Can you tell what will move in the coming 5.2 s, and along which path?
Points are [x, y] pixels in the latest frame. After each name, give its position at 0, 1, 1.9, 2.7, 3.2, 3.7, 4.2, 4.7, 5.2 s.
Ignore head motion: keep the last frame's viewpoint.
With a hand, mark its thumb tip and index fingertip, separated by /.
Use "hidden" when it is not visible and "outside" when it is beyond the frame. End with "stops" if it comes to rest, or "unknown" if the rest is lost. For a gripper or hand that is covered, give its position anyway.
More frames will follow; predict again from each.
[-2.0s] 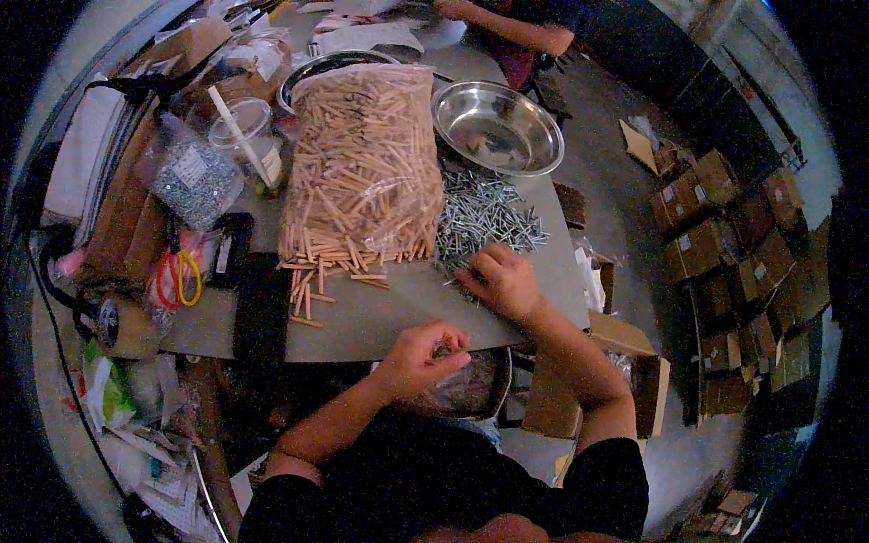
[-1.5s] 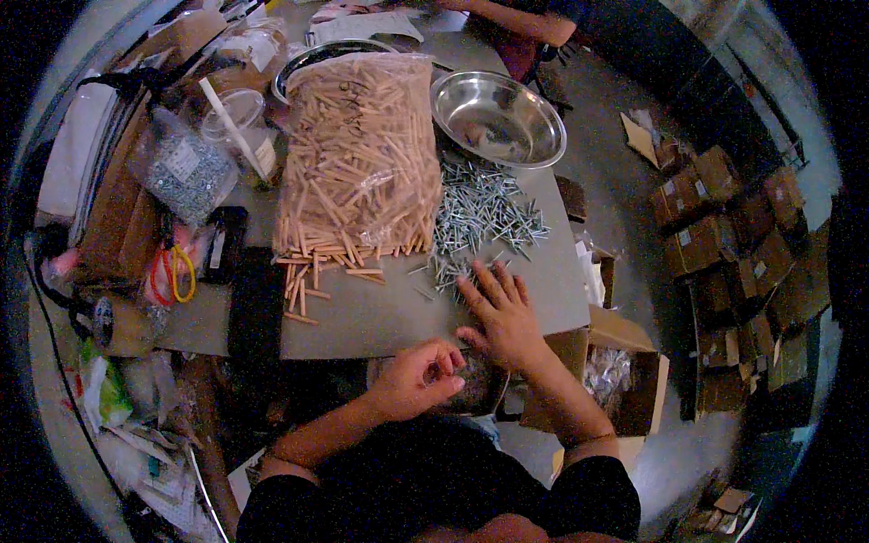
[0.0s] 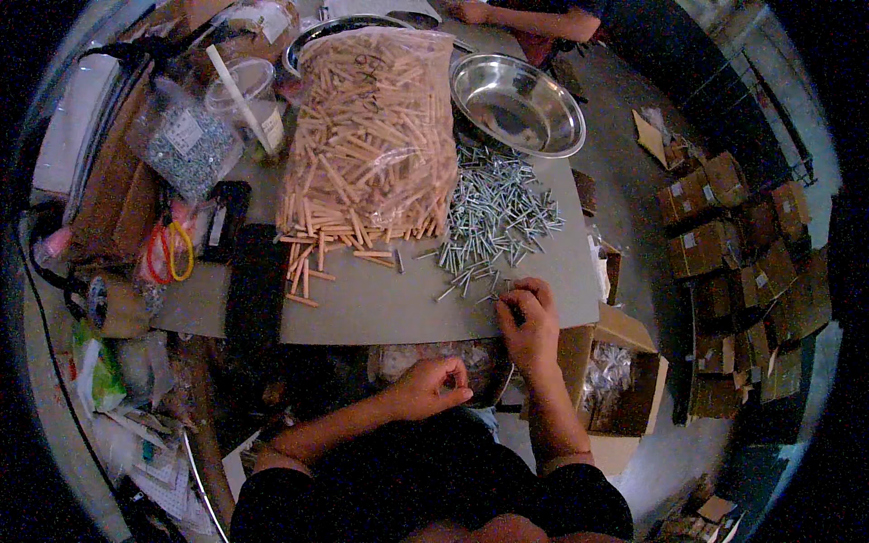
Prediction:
small clear plastic bag: [449, 381] [477, 371] [490, 359] [479, 375] [484, 371] [611, 362] hidden hidden hidden
wooden dowel: [379, 261] [379, 261] [379, 261] [379, 261] [379, 261] [379, 261] [393, 270] [410, 282] [462, 369]
small bunch of silver screws: [504, 299] [507, 316] [493, 342] hidden hidden hidden hidden hidden hidden
left hand: [472, 397]/[459, 388] [491, 381]/[486, 375] [507, 377]/[511, 364] [495, 393]/[492, 367] [475, 370]/[472, 364] [451, 372]/[455, 361] [447, 380]/[452, 367] [443, 384]/[442, 377] [469, 397]/[464, 375]
right hand: [501, 308]/[508, 299] [514, 322]/[513, 307] [509, 347]/[495, 333] [502, 392]/[504, 381] [495, 382]/[505, 376] [613, 366]/[621, 371] [395, 277]/[389, 264] [419, 296]/[418, 280] [473, 368]/[480, 361]

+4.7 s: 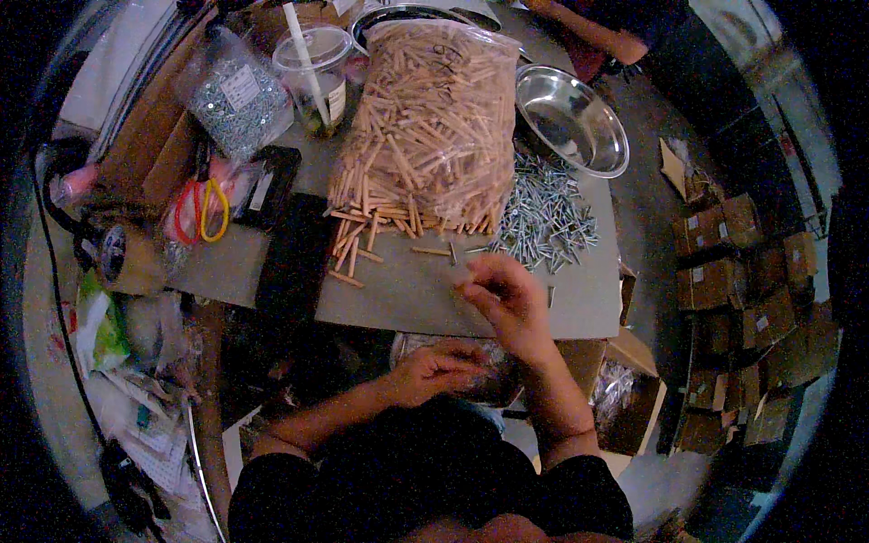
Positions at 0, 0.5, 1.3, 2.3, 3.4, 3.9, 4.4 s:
small clear plastic bag: [475, 367] [477, 376] [480, 376] [475, 374] [504, 374] [509, 379] [519, 386]
wooden dowel: [463, 276] [497, 367] hidden hidden hidden hidden hidden
small bunch of silver screws: hidden hidden [528, 308] [538, 297] [513, 357] hidden hidden
left hand: [473, 382]/[471, 375] [497, 397]/[492, 376] [498, 396]/[487, 385] [493, 391]/[486, 381] [523, 380]/[526, 370] [520, 392]/[516, 369] [505, 382]/[501, 375]
right hand: [468, 291]/[470, 275] [507, 369]/[515, 362] [537, 311]/[540, 296] [545, 305]/[545, 286] [526, 373]/[519, 359] [530, 396]/[535, 385] [531, 394]/[539, 388]

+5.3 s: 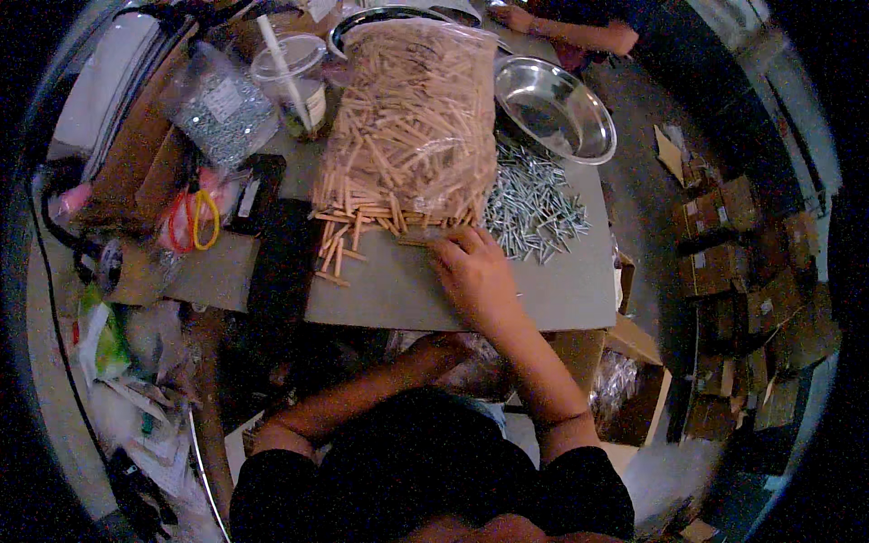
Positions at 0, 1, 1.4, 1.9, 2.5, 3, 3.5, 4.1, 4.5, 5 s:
small clear plastic bag: hidden hidden hidden hidden [456, 374] [455, 382] [453, 379] [437, 367] [474, 376] [473, 368]
wooden dowel: [414, 243] [553, 288] hidden hidden hidden hidden hidden hidden hidden hidden
wooden dowel: [331, 280] [331, 280] [331, 280] [363, 305] [472, 365] [480, 376] hidden hidden hidden hidden
wooden dowel: [353, 255] [353, 255] [353, 255] [353, 255] [353, 255] [353, 255] [353, 255] [415, 276] hidden hidden
left hand: [471, 360]/[472, 362] [461, 357]/[466, 352] [467, 362]/[461, 355] [458, 364]/[456, 352] [469, 395]/[470, 381] [476, 407]/[470, 389] [472, 399]/[465, 383] [458, 389]/[447, 373] [478, 401]/[467, 384] [490, 389]/[482, 376]
right hand: [444, 263]/[441, 251] [560, 280]/[568, 265] [466, 297]/[463, 279] [393, 310]/[389, 295] [490, 358]/[495, 333] [496, 368]/[505, 345] [593, 267]/[604, 255] [439, 292]/[431, 277] [501, 376]/[488, 367] [509, 290]/[507, 277]

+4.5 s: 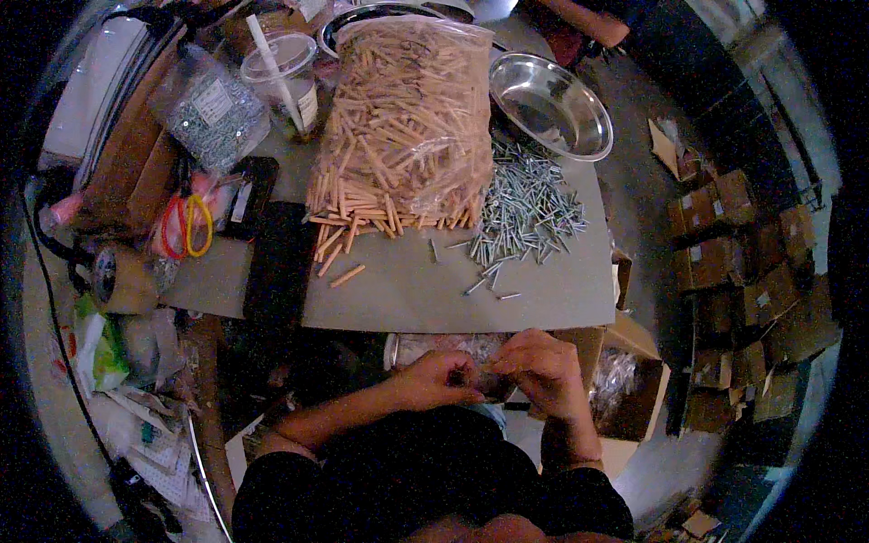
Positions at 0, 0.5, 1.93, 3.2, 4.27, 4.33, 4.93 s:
small clear plastic bag: [474, 376] [473, 368] [494, 372] [467, 368] hidden hidden hidden
wooden dowel: [348, 276] [348, 276] [348, 276] [348, 276] [438, 326] [450, 330] hidden
left hand: [478, 401]/[467, 384] [490, 389]/[482, 376] [486, 372]/[485, 359] [459, 376]/[460, 363] [451, 377]/[451, 373] [451, 380]/[449, 376] [482, 391]/[479, 370]
right hand: [502, 377]/[489, 369] [508, 290]/[507, 277] [504, 381]/[509, 369] [483, 380]/[488, 360] [448, 328]/[442, 302] [465, 324]/[459, 305] [478, 354]/[473, 345]

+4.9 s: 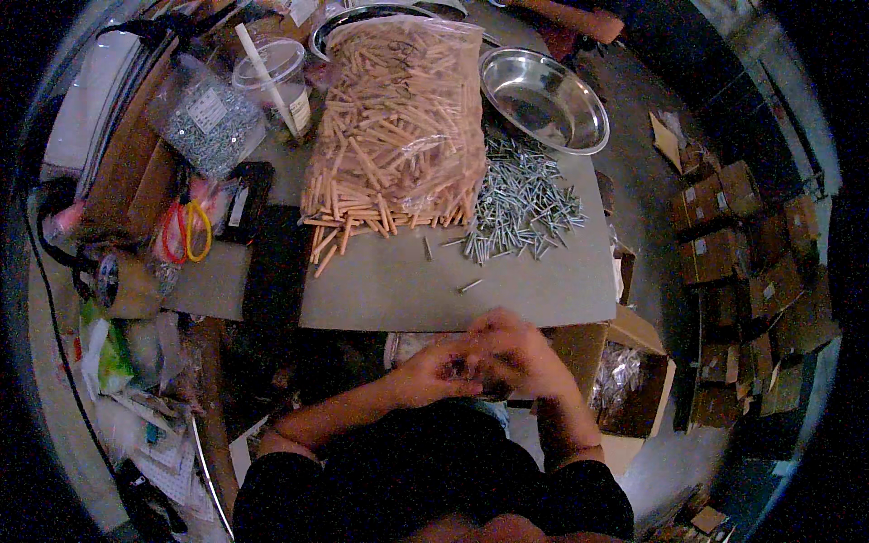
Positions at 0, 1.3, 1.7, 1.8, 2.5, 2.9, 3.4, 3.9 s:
small clear plastic bag: [458, 368] [459, 377] [460, 373] [460, 373] [489, 354] [480, 363] [487, 371] [629, 361]
small bunch of silver screws: hidden [529, 264] [511, 285] [513, 285] [490, 335] hidden hidden hidden
left hand: [480, 389]/[477, 368] [476, 406]/[475, 382] [477, 401]/[474, 379] [477, 400]/[475, 377] [501, 374]/[505, 356] [499, 379]/[500, 350] [479, 360]/[474, 355] [452, 357]/[457, 343]
right hand: [475, 352]/[469, 343] [526, 281]/[520, 258] [526, 305]/[516, 293] [525, 306]/[518, 296] [505, 338]/[490, 328] [503, 374]/[496, 363] [495, 371]/[501, 363] [627, 363]/[631, 361]

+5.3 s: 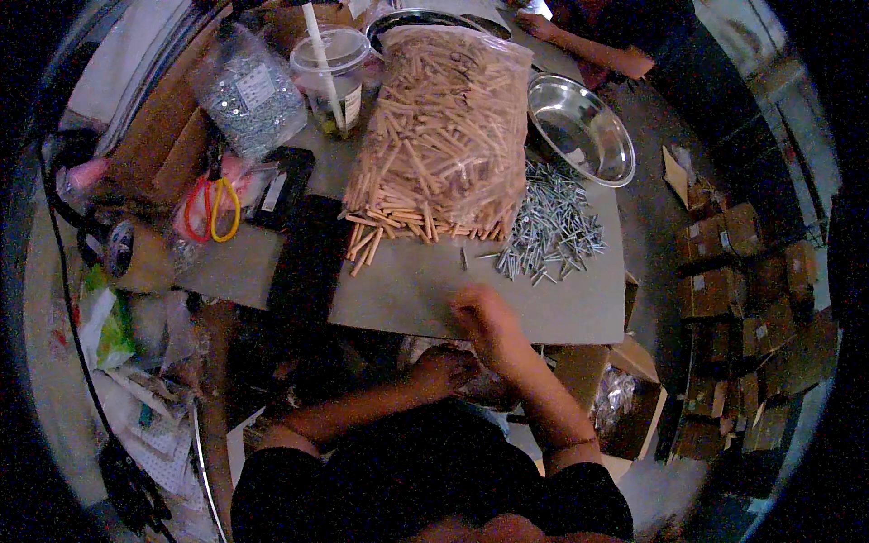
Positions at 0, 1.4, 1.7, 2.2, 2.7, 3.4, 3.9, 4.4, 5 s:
small clear plastic bag: hidden [484, 379] [489, 377] [485, 377] [475, 377] [476, 379] [481, 373] [498, 366] [496, 379]
small bunch of silver screws: hidden hidden hidden hidden [548, 274] [537, 280] [522, 302] [499, 351] hidden
left hand: [476, 375]/[476, 367] [501, 401]/[498, 373] [487, 401]/[498, 368] [485, 390]/[492, 362] [495, 396]/[485, 380] [494, 402]/[486, 389] [499, 394]/[493, 376] [513, 386]/[517, 368] [503, 394]/[504, 364]
right hand: [461, 315]/[457, 298] [498, 390]/[503, 374] [490, 406]/[493, 383] [489, 425]/[486, 394] [551, 289]/[555, 275] [545, 287]/[544, 274] [532, 310]/[528, 297] [517, 360]/[506, 351] [520, 391]/[523, 376]

